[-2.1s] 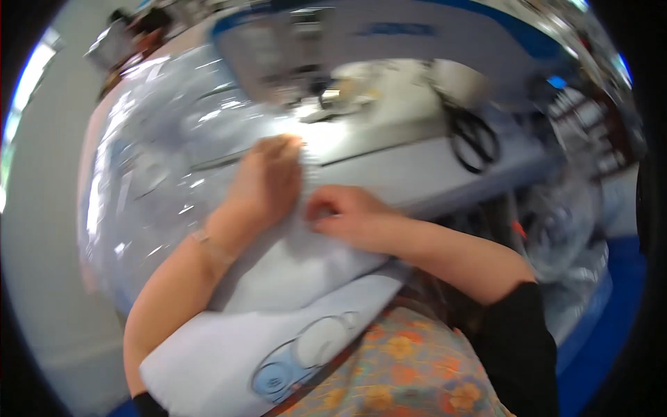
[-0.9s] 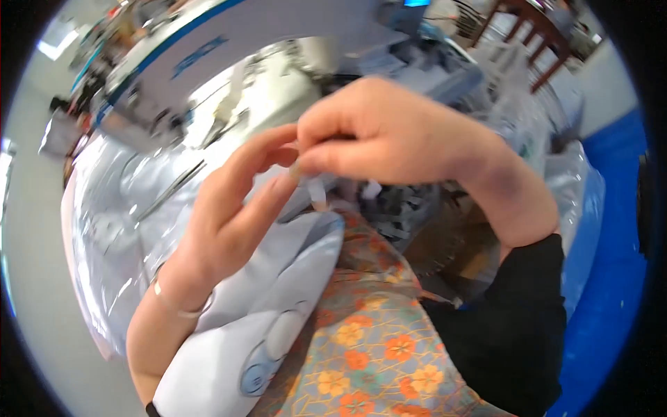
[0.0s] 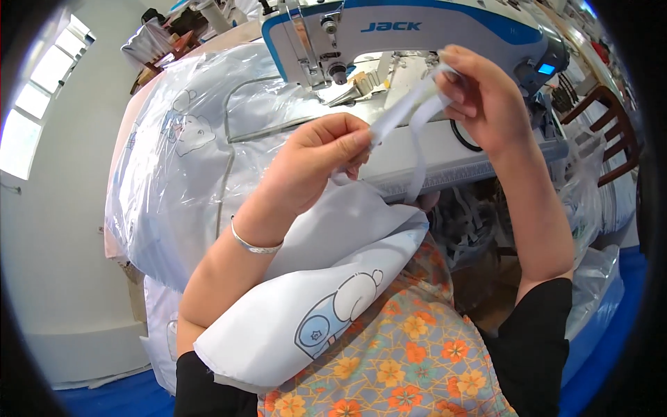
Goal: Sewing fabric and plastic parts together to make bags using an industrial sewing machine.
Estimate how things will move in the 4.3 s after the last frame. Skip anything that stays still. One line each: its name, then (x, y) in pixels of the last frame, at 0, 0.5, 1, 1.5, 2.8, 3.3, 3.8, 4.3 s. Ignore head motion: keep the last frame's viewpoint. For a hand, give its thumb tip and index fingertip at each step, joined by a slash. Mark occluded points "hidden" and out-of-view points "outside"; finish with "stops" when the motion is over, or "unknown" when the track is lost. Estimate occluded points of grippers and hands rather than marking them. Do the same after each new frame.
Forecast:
pale blue fabric strip: (422, 92) (435, 175) (410, 191) (402, 160) (397, 175) (380, 158) (371, 161) (366, 158)
small piece of brown tape: hidden (386, 162) (395, 175) (397, 173) (395, 201) (390, 190) (384, 180) (385, 181)
left hand: (363, 132)/(371, 139) (381, 169)/(385, 166) (382, 182)/(385, 191) (372, 189)/(381, 180) (392, 200)/(397, 211) (373, 182)/(379, 174) (376, 173)/(374, 181) (366, 165)/(379, 171)
right hand: (445, 58)/(445, 72) (446, 124)/(438, 110) (406, 166)/(409, 174) (404, 177)/(407, 165) (409, 208)/(404, 206) (390, 174)/(388, 183) (387, 189)/(393, 197) (394, 177)/(396, 189)

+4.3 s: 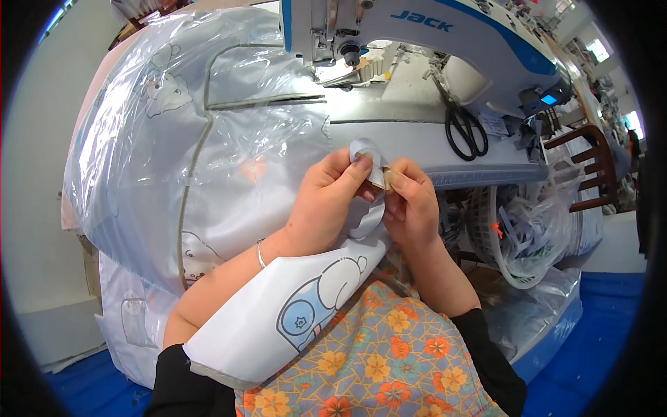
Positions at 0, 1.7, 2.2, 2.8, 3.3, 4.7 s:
pale blue fabric strip: (365, 149) (377, 150) (379, 173) (375, 149) (368, 149) (382, 156)
small piece of brown tape: (381, 177) (386, 174) (398, 184) (447, 147) (548, 155) hidden
left hand: (365, 157)/(377, 166) (376, 171)/(370, 184) (369, 168)/(380, 182) (362, 158)/(367, 160) (340, 161)/(351, 155) (353, 169)/(361, 159)
right hand: (392, 174)/(392, 187) (391, 178)/(393, 197) (401, 177)/(404, 199) (454, 156)/(446, 152) (549, 156)/(549, 152) (548, 146)/(551, 144)

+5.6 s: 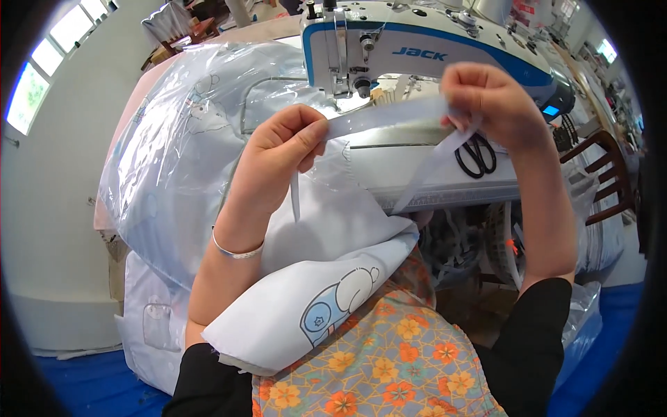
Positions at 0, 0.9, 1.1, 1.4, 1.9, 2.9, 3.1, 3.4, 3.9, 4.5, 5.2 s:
pale blue cartoon-print fabric bag with clear plastic panel: (287, 203) (287, 203) (287, 203) (278, 205) (288, 190) (291, 196) (288, 196) stops
pale blue fabric strip: (417, 113) (330, 153) (281, 134) (162, 150) hidden hidden hidden hidden hidden hidden hidden
left hand: (323, 127)/(331, 134) (306, 131)/(316, 114) (256, 147)/(266, 128) (130, 164)/(134, 135) (334, 155)/(333, 155) (330, 125)/(326, 125) (327, 125)/(325, 123) (325, 125)/(323, 122) (325, 266)/(325, 257) (333, 149)/(341, 133) (324, 138)/(333, 125)
right hand: (445, 89)/(443, 101) (344, 128)/(332, 116) (343, 157)/(330, 131) (317, 190)/(312, 146) (290, 94)/(281, 77) (368, 127)/(361, 117) (355, 137)/(349, 126) (344, 161)/(343, 155) (340, 171)/(336, 161) (367, 185)/(346, 173) (347, 162)/(343, 144)

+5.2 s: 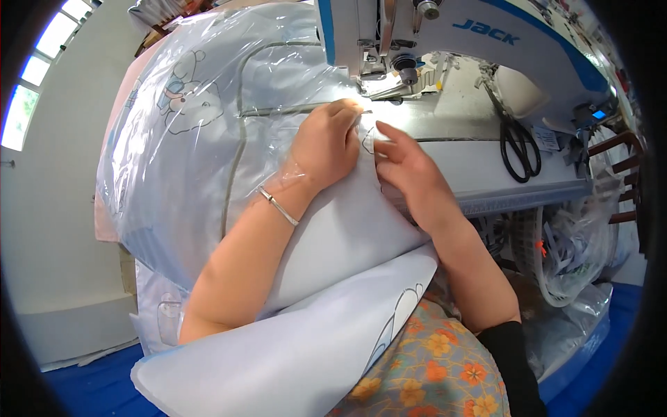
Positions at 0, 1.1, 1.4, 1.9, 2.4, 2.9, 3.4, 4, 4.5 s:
pale blue cartoon-print fabric bag with clear plastic panel: (302, 203) (311, 200) (309, 198) (303, 198) (305, 202) (302, 202) (304, 197) (299, 188) (300, 185)
left hand: (349, 128)/(360, 112) (359, 127)/(363, 115) (361, 135)/(363, 126) (358, 139)/(360, 128) (350, 127)/(358, 112) (373, 138)/(364, 116) (357, 139)/(367, 124) (350, 121)/(359, 113) (345, 111)/(346, 104)
right hand: (379, 161)/(372, 135) (386, 112)/(377, 98) (399, 104)/(390, 92) (405, 119)/(401, 117) (387, 216)/(374, 177) (399, 178)/(388, 172) (396, 154)/(381, 149) (390, 142)/(375, 126) (387, 127)/(364, 123)

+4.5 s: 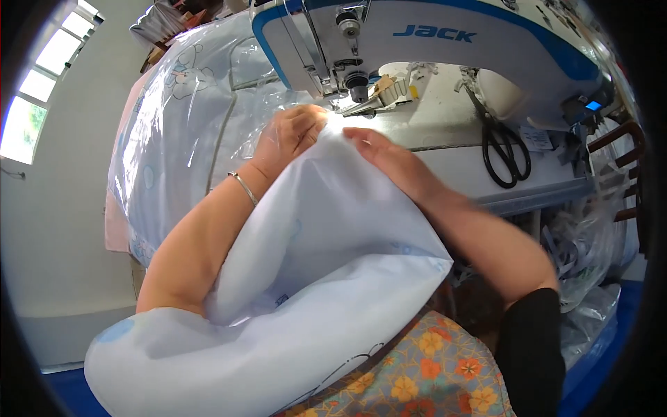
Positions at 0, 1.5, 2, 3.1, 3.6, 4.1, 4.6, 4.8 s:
pale blue cartoon-print fabric bag with clear plastic panel: (281, 198) (280, 199) (271, 191) (273, 193) (274, 192) (274, 188) (268, 189) (268, 187)
left hand: (322, 126)/(324, 118) (317, 132)/(318, 127) (311, 133)/(316, 126) (322, 130)/(319, 129) (335, 136)/(329, 138) stops
right hand: (359, 140)/(340, 136) (348, 136)/(345, 124) (354, 159)/(348, 145) (341, 181)/(332, 149) (350, 186)/(337, 155) (350, 179)/(338, 149) (329, 183)/(325, 167) (331, 182)/(326, 169)

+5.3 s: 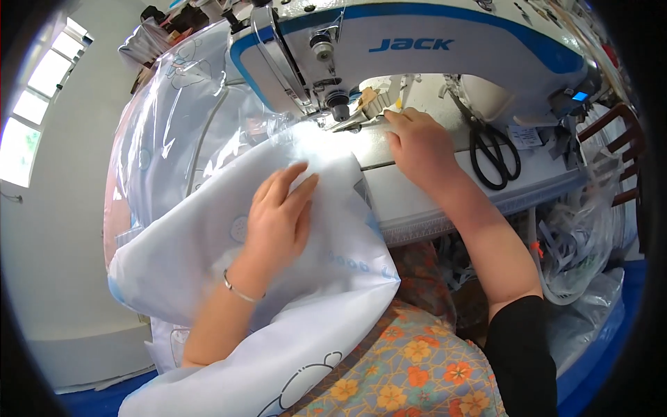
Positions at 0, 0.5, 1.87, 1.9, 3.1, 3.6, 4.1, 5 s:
pale blue cartoon-print fabric bag with clear plastic panel: (261, 214) (241, 216) (215, 250) (212, 252) (230, 233) (232, 222) (230, 175) (239, 209)
left hand: (301, 205)/(314, 182) (235, 199)/(230, 174) (156, 319)/(139, 283) (149, 316)/(137, 288) (196, 218)/(167, 200) (177, 254)/(171, 251) (169, 162)/(158, 148) (235, 222)/(239, 215)
right hand: (392, 133)/(391, 124) (337, 192)/(326, 173) (284, 276)/(274, 252) (288, 281)/(278, 257) (348, 215)/(314, 206) (356, 200)/(329, 184) (348, 230)/(325, 221) (342, 234)/(326, 227)

